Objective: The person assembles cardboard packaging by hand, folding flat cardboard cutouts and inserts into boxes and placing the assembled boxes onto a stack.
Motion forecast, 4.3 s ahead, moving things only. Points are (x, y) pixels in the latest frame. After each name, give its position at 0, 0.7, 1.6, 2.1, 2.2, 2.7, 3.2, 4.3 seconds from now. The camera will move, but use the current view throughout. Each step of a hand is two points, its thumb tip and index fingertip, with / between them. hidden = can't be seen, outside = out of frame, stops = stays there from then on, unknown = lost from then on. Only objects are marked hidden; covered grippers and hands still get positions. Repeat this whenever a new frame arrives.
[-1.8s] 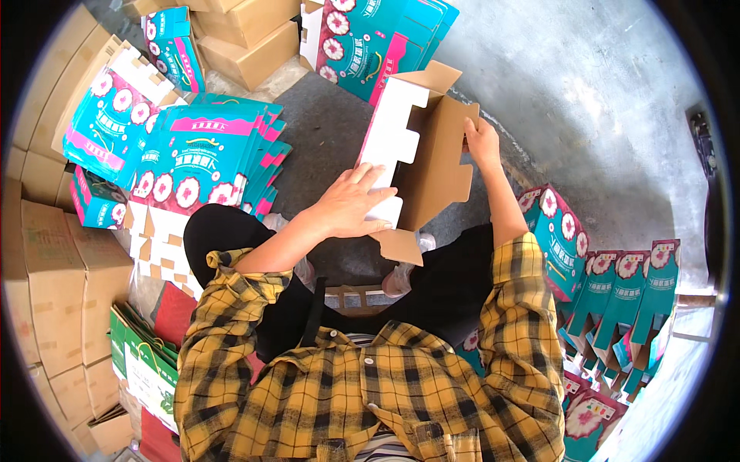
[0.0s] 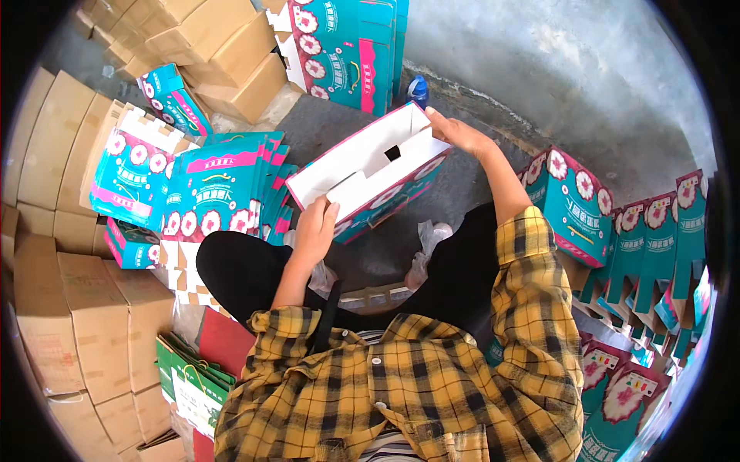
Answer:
teal and pink cardboard gift box: (372, 176) (368, 172) (369, 177) (377, 201) (376, 173) (360, 166) (374, 188) (375, 188)
left hand: (335, 209)/(333, 194) (360, 211)/(346, 187) (275, 184)/(293, 190) (296, 204)/(311, 203) (288, 202)/(301, 191) (276, 196)/(288, 193) (306, 194)/(306, 186) (328, 199)/(321, 198)
right hand: (427, 106)/(423, 132) (413, 180)/(397, 152) (433, 108)/(435, 118) (435, 119)/(430, 140) (440, 108)/(427, 126) (436, 124)/(429, 136) (422, 136)/(428, 141) (426, 169)/(432, 166)

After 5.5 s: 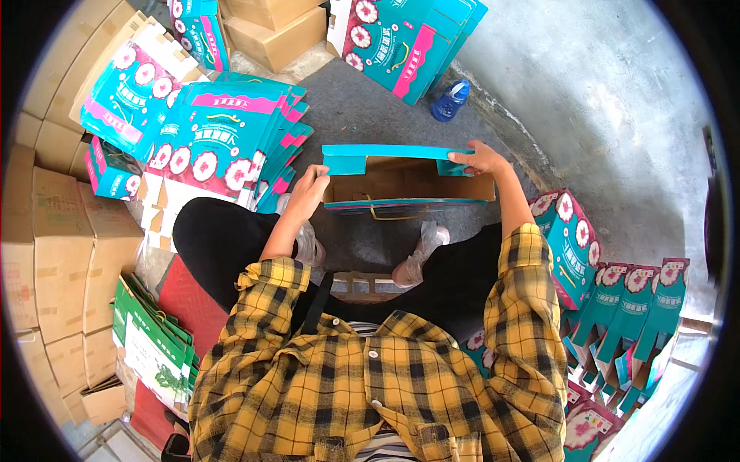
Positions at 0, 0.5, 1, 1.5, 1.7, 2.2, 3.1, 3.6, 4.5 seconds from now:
teal and pink cardboard gift box: (405, 179) (392, 176) (391, 174) (396, 175) (399, 176) (399, 175) (604, 237) (595, 249) (594, 250)
left hand: (326, 172)/(325, 168) (336, 168)/(328, 156) (348, 184)/(338, 165) (351, 183)/(343, 165) (346, 174)/(338, 166) (350, 174)/(341, 176) (569, 261)/(589, 226) (559, 286)/(564, 243) (407, 289)/(423, 253)
right hand: (450, 146)/(462, 144) (445, 179)/(446, 141) (447, 176)/(450, 143) (449, 197)/(452, 175) (449, 195)/(454, 167) (442, 172)/(456, 169) (616, 315)/(615, 305) (595, 320)/(593, 324) (574, 244)/(590, 237)

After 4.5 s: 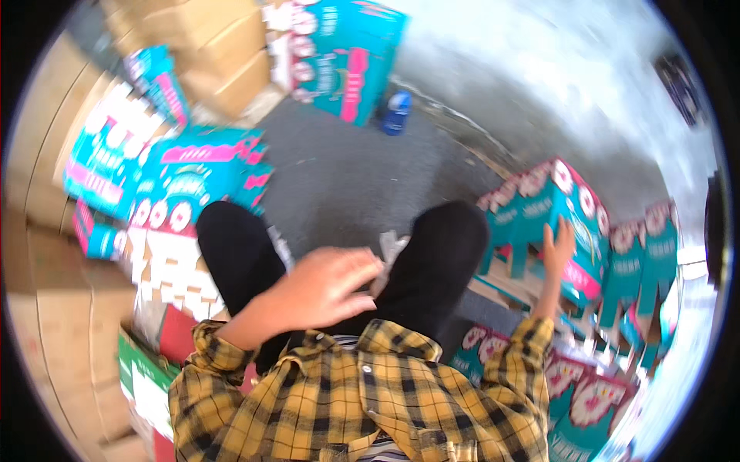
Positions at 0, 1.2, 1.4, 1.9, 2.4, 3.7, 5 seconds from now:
teal and pink cardboard gift box: (183, 194) (183, 194) (187, 205) (177, 202) (202, 132) (364, 185) (365, 169)
left hand: (364, 300)/(373, 264) (220, 242)/(224, 237) (210, 243)/(218, 236) (188, 232)/(190, 231) (188, 166)/(193, 187) (354, 197)/(341, 153) (346, 241)/(345, 199)
right hand: (549, 225)/(564, 213) (417, 194)/(414, 177) (418, 196)/(415, 179) (418, 194)/(416, 178) (408, 189)/(405, 171) (378, 158)/(378, 164) (405, 113)/(411, 110)

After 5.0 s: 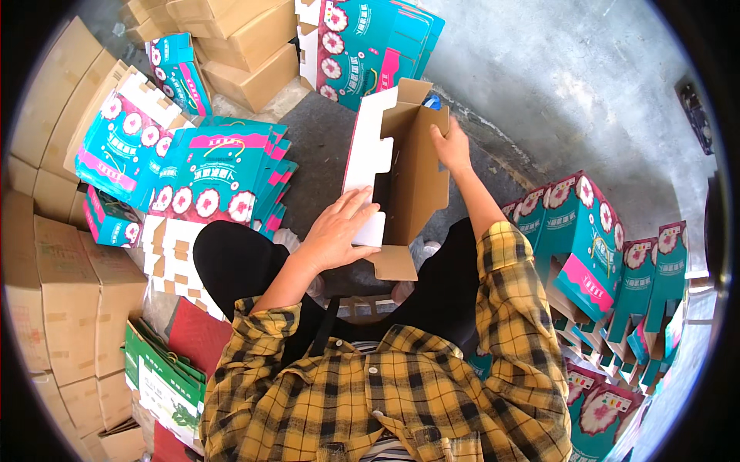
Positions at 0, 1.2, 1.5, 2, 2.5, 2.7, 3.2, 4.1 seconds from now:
teal and pink cardboard gift box: (395, 173) (391, 178) (395, 179) (381, 180) (364, 171) (368, 171) (369, 170) (374, 199)
left hand: (375, 245)/(377, 203) (380, 248)/(378, 218) (399, 247)/(400, 221) (356, 242)/(362, 224) (338, 192)/(321, 165) (355, 208)/(345, 179) (357, 210)/(349, 185) (290, 190)/(308, 199)
right hand: (436, 119)/(441, 116) (428, 120)/(418, 110) (431, 126)/(419, 125) (449, 146)/(444, 147) (416, 163)/(409, 132) (407, 181)/(396, 149) (407, 184)/(404, 168) (441, 139)/(435, 165)

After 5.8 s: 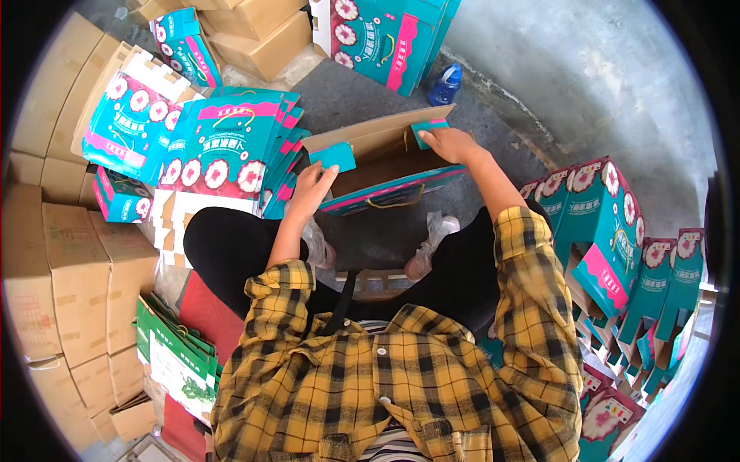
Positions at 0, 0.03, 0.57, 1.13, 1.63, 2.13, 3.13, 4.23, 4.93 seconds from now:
teal and pink cardboard gift box: (382, 162) (382, 161) (389, 163) (381, 168) (384, 165) (385, 167) (384, 169) (635, 231) (638, 223)
left hand: (333, 163)/(326, 172) (335, 164)/(326, 173) (332, 168)/(317, 161) (315, 165)/(315, 160) (338, 186)/(319, 165) (340, 188)/(331, 168) (329, 171)/(324, 181) (586, 266)/(605, 218) (555, 260)/(579, 232)
right hand: (421, 132)/(434, 136) (422, 129)/(435, 134) (438, 97)/(446, 111) (428, 147)/(419, 112) (416, 151)/(407, 124) (424, 156)/(437, 155) (425, 154)/(451, 137) (635, 312)/(633, 313) (632, 218)/(648, 214)

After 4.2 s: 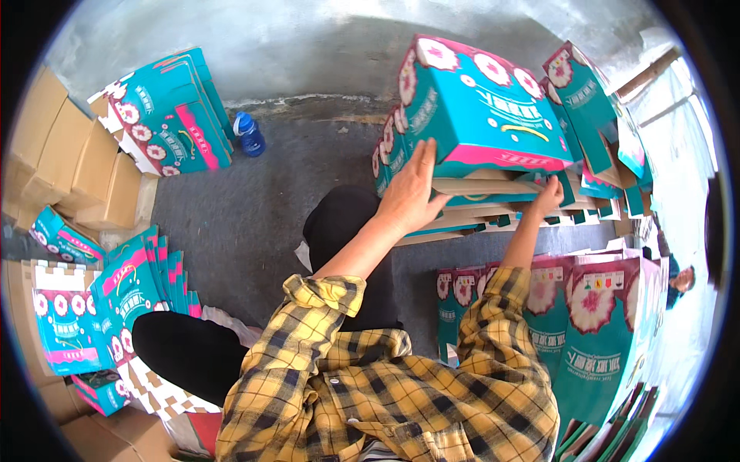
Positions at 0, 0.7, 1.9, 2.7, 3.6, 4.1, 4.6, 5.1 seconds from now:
teal and pink cardboard gift box: (133, 306) (133, 306) (133, 306) (137, 332) (112, 252) (197, 230) (203, 230) (218, 226)
left hand: (447, 190)/(427, 134) (412, 210)/(410, 169) (164, 336)/(162, 325) (159, 347)/(166, 334) (97, 310)/(95, 301) (114, 260)/(117, 251) (124, 254)/(99, 254) (202, 253)/(166, 229)
right hand: (553, 170)/(553, 172) (460, 107)/(476, 87) (276, 208)/(279, 193) (279, 207)/(279, 191) (309, 195)/(312, 177) (286, 176)/(276, 152) (200, 210)/(222, 203) (193, 189)/(200, 194)

